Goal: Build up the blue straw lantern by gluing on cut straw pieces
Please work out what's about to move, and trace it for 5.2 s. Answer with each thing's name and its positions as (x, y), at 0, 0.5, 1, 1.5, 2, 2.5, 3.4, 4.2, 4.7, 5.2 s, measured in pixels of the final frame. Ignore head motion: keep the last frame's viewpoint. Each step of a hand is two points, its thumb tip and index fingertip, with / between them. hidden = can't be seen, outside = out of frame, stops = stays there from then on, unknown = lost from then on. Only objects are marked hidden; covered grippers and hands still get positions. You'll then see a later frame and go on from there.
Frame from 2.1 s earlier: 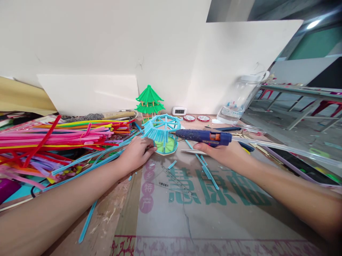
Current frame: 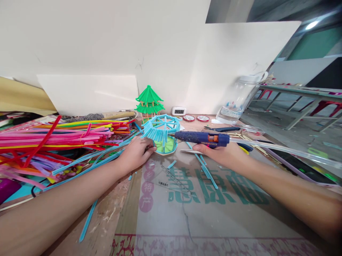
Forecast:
dark blue hot glue gun: hidden hidden (222, 100) (188, 110) (191, 118) (187, 118) stops
right hand: (190, 145)/(195, 144) (189, 146)/(188, 142) (210, 112)/(205, 127) (185, 117)/(187, 118) (193, 123)/(197, 125) (186, 130)/(185, 131) (172, 134)/(174, 141) (166, 135)/(168, 143) (172, 133)/(176, 142) (170, 146)/(167, 130)

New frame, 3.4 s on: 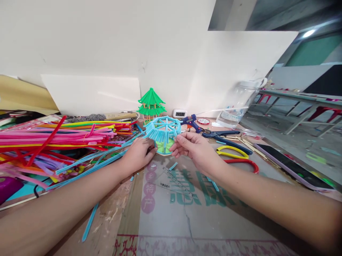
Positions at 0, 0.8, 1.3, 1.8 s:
right hand: (175, 137)/(176, 143) (169, 138)/(171, 145) (175, 135)/(179, 144) (172, 148)/(170, 133)

